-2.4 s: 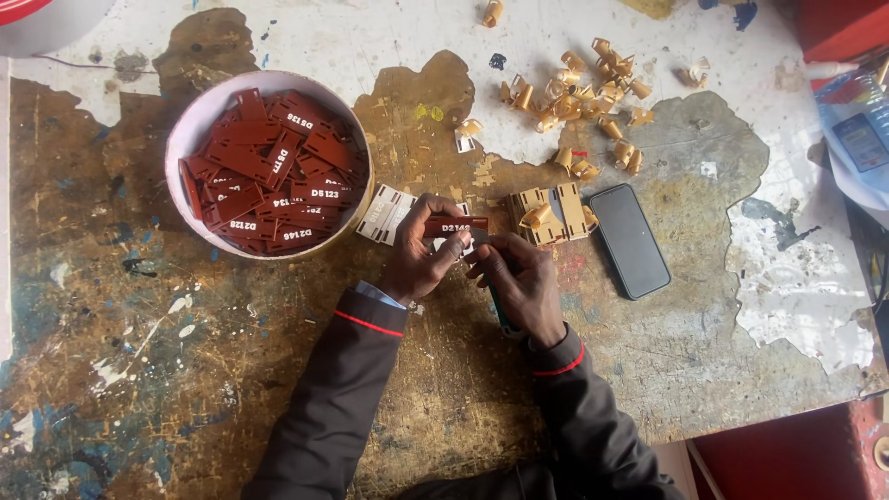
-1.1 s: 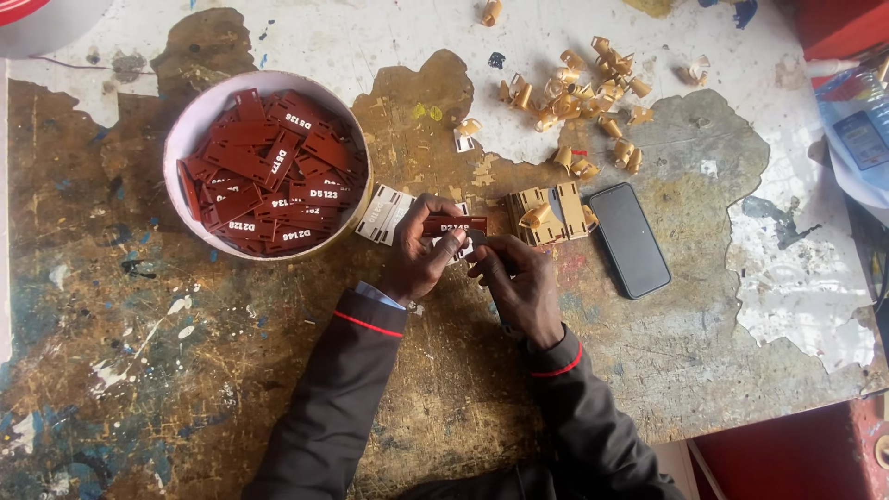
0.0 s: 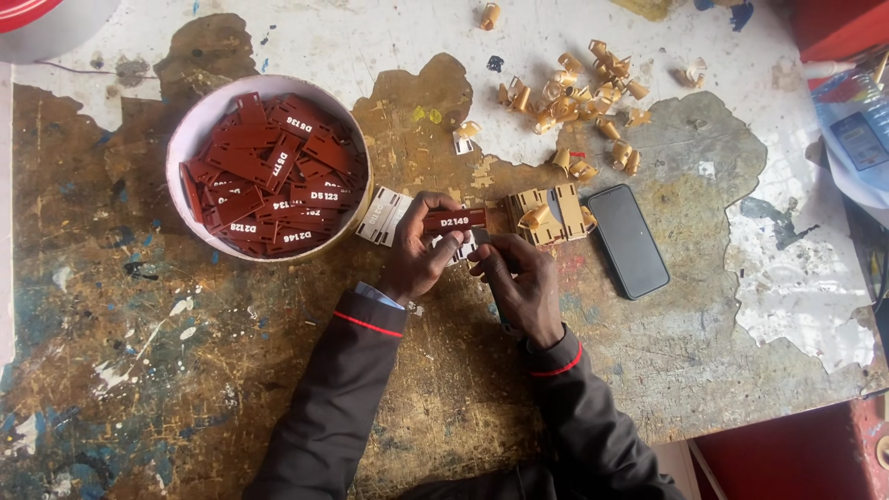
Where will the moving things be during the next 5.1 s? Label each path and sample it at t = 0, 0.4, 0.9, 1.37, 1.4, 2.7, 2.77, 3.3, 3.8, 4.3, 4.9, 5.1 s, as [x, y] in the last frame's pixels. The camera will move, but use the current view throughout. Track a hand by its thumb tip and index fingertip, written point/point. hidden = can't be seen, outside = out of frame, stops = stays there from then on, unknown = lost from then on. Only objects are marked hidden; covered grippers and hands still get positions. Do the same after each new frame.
dark red plastic tag marked D2 149: [454, 221] [457, 221] [458, 224] [458, 224] [458, 224] [458, 224] [458, 224] [460, 225] [471, 240] [481, 230] [492, 222] [491, 223]
teal and red utility knife: [496, 286] [497, 286] [497, 286] [497, 286] [497, 287] [495, 287] [495, 287] [500, 288] [505, 283] [517, 275] [526, 268] [525, 268]
left hand: [460, 230]/[456, 209] [460, 235]/[457, 211] [463, 234]/[461, 212] [463, 235]/[461, 213] [463, 235]/[461, 213] [461, 236]/[458, 214] [461, 233]/[458, 213] [455, 219]/[458, 216] [459, 218]/[466, 226] [461, 220]/[460, 216] [461, 217]/[467, 226] [460, 218]/[463, 235]
right hand: [480, 248]/[474, 252] [481, 245]/[475, 249] [480, 246]/[474, 250] [479, 247]/[473, 251] [479, 247]/[473, 251] [478, 247]/[472, 250] [479, 248]/[473, 250] [503, 235]/[492, 238] [484, 243]/[493, 233] [506, 232]/[510, 225] [523, 228]/[530, 216] [520, 228]/[527, 217]

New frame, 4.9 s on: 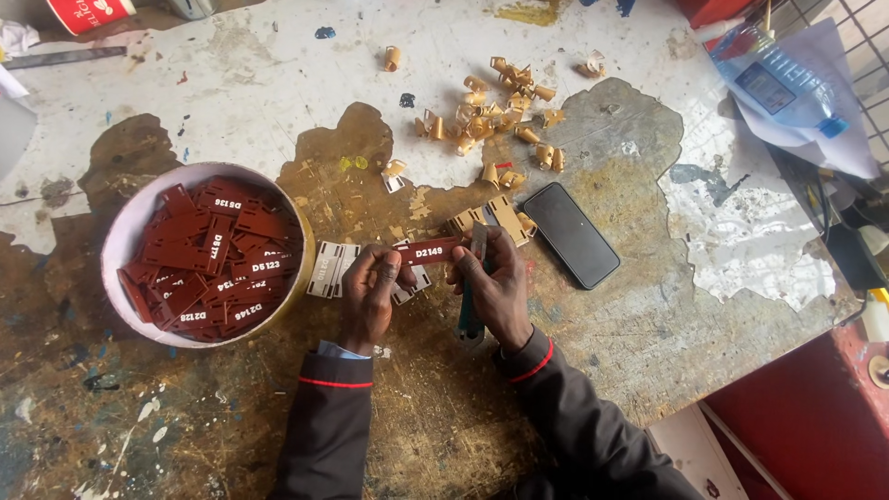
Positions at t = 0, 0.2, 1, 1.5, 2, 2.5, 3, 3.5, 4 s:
dark red plastic tag marked D2 149: [428, 251] [428, 253] [424, 248] [428, 247] [434, 243] [398, 265] [383, 258] [406, 269] [408, 270]
teal and red utility knife: [471, 287] [471, 287] [469, 290] [470, 289] [473, 287] [457, 308] [462, 323] [467, 337] [465, 337]
left hand: [395, 255]/[405, 262] [396, 256]/[404, 270] [393, 255]/[384, 240] [384, 252]/[377, 250] [402, 257]/[408, 255] [382, 255]/[385, 227] [370, 248]/[385, 227] [412, 261]/[416, 261] [416, 265]/[418, 269]
right hand: [458, 250]/[464, 237] [455, 251]/[461, 238] [449, 252]/[452, 238] [454, 251]/[458, 236] [463, 254]/[468, 238] [423, 290]/[411, 290] [444, 286]/[430, 281] [432, 275]/[423, 289] [426, 278]/[421, 293]

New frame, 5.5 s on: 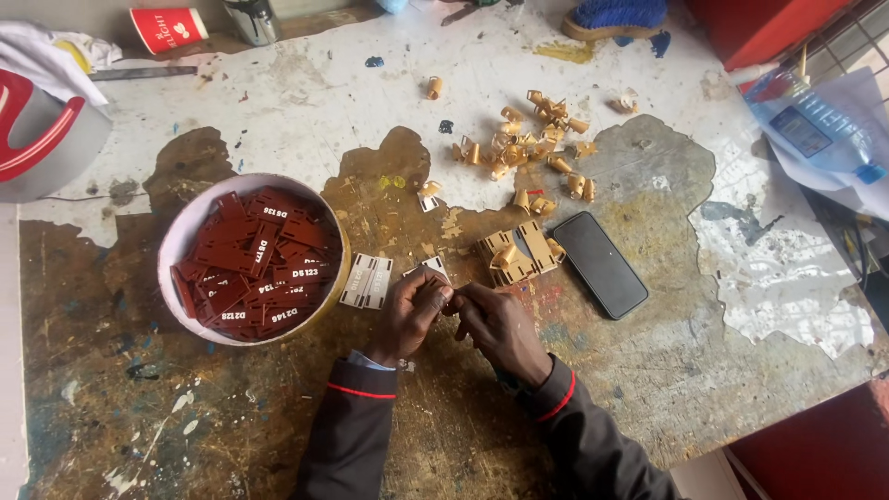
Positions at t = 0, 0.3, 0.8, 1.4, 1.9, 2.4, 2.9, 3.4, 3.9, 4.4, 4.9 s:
dark red plastic tag marked D2 149: [438, 292] [437, 294] [439, 293] [445, 290] [445, 289] [439, 287] [432, 284] [471, 279] [469, 287] stops
tan backing paper strip: hidden hidden hidden [449, 298] [448, 300] [442, 298] [437, 296] [464, 284] [461, 288] [459, 293] [456, 297]
left hand: [452, 287]/[452, 295] [450, 290]/[451, 297] [446, 289]/[452, 288] [444, 288]/[465, 275] [444, 290]/[458, 265] [444, 289]/[460, 263] [428, 273]/[446, 268] [453, 281]/[474, 270] [459, 295]/[474, 286] [461, 302]/[471, 268] [459, 299]/[467, 266]
right hand: [456, 302]/[447, 313] [452, 302]/[446, 314] [454, 303]/[452, 312] [458, 307]/[465, 313] [456, 307]/[456, 317] [456, 311]/[445, 317] [482, 312]/[468, 288] [458, 289]/[472, 279] [471, 284]/[475, 278] stops

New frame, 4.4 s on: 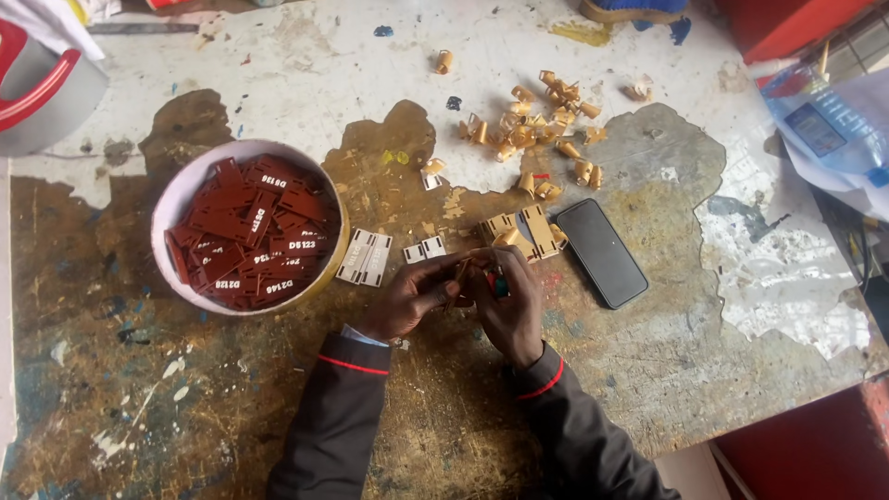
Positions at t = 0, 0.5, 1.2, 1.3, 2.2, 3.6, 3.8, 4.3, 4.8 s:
dark red plastic tag marked D2 149: [469, 264] [467, 268] [469, 265] [466, 264] [433, 252] [408, 249] [414, 257] [409, 250] [403, 251]
teal and red utility knife: [497, 285] [495, 284] [499, 286] [498, 287] [494, 299] [519, 292] [492, 292] [482, 291] [480, 289]
tan backing paper strip: [460, 274] [457, 279] [462, 272] [461, 268] [456, 272] [493, 254] hidden hidden hidden
left hand: [462, 284]/[473, 250] [460, 280]/[470, 247] [463, 278]/[473, 247] [462, 277]/[472, 246] [427, 251]/[435, 225] [412, 248]/[410, 226] [417, 255]/[414, 240] [423, 255]/[418, 253] [415, 244]/[415, 236]
right hand: [473, 265]/[472, 255] [474, 266]/[474, 258] [473, 266]/[474, 256] [472, 267]/[474, 259] [470, 276]/[471, 268] [500, 281]/[510, 260] [471, 277]/[474, 259] [458, 277]/[458, 272] [454, 282]/[462, 260]

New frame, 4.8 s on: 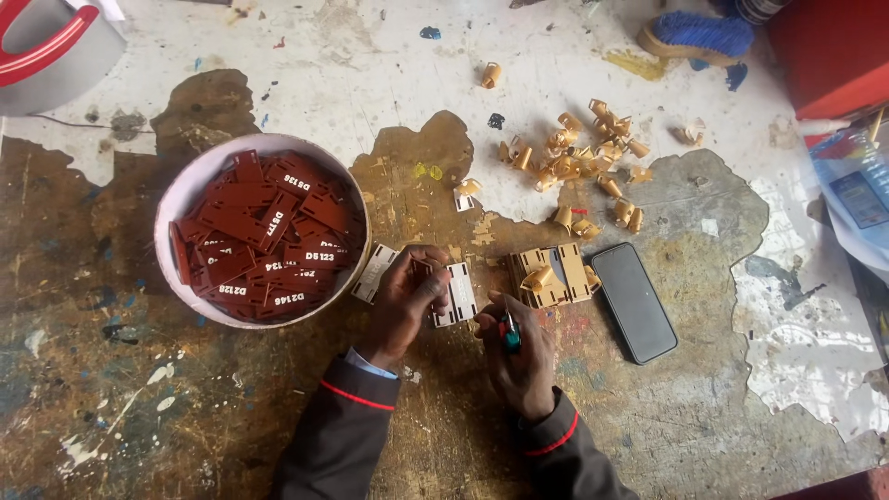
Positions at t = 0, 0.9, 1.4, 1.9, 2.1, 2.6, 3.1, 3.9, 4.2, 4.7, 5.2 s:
dark red plastic tag marked D2 149: [431, 281] [457, 305] [491, 283] [491, 280] [492, 277] [491, 280] [489, 280] [471, 287] [460, 291] [469, 302] [480, 302]
teal and red utility knife: [510, 333] [506, 337] [533, 325] [535, 323] [537, 321] [536, 323] [533, 323] [518, 326] [515, 327] [525, 323] [539, 319]
left hand: [446, 275]/[445, 266] [402, 260]/[447, 243] [453, 301]/[408, 213] [436, 289]/[418, 215] [436, 274]/[422, 221] [442, 304]/[414, 214] [438, 286]/[422, 221] [471, 305]/[472, 271] [459, 290]/[464, 265] [463, 293]/[476, 277] [469, 309]/[478, 284]
right hand: [482, 322]/[493, 299] [468, 335]/[482, 314] [503, 316]/[518, 294] [501, 313]/[516, 289] [502, 311]/[517, 289] [500, 313]/[516, 291] [501, 314]/[516, 292] [484, 319]/[497, 291] [482, 320]/[492, 294] [491, 312]/[501, 289] [521, 302]/[525, 286]

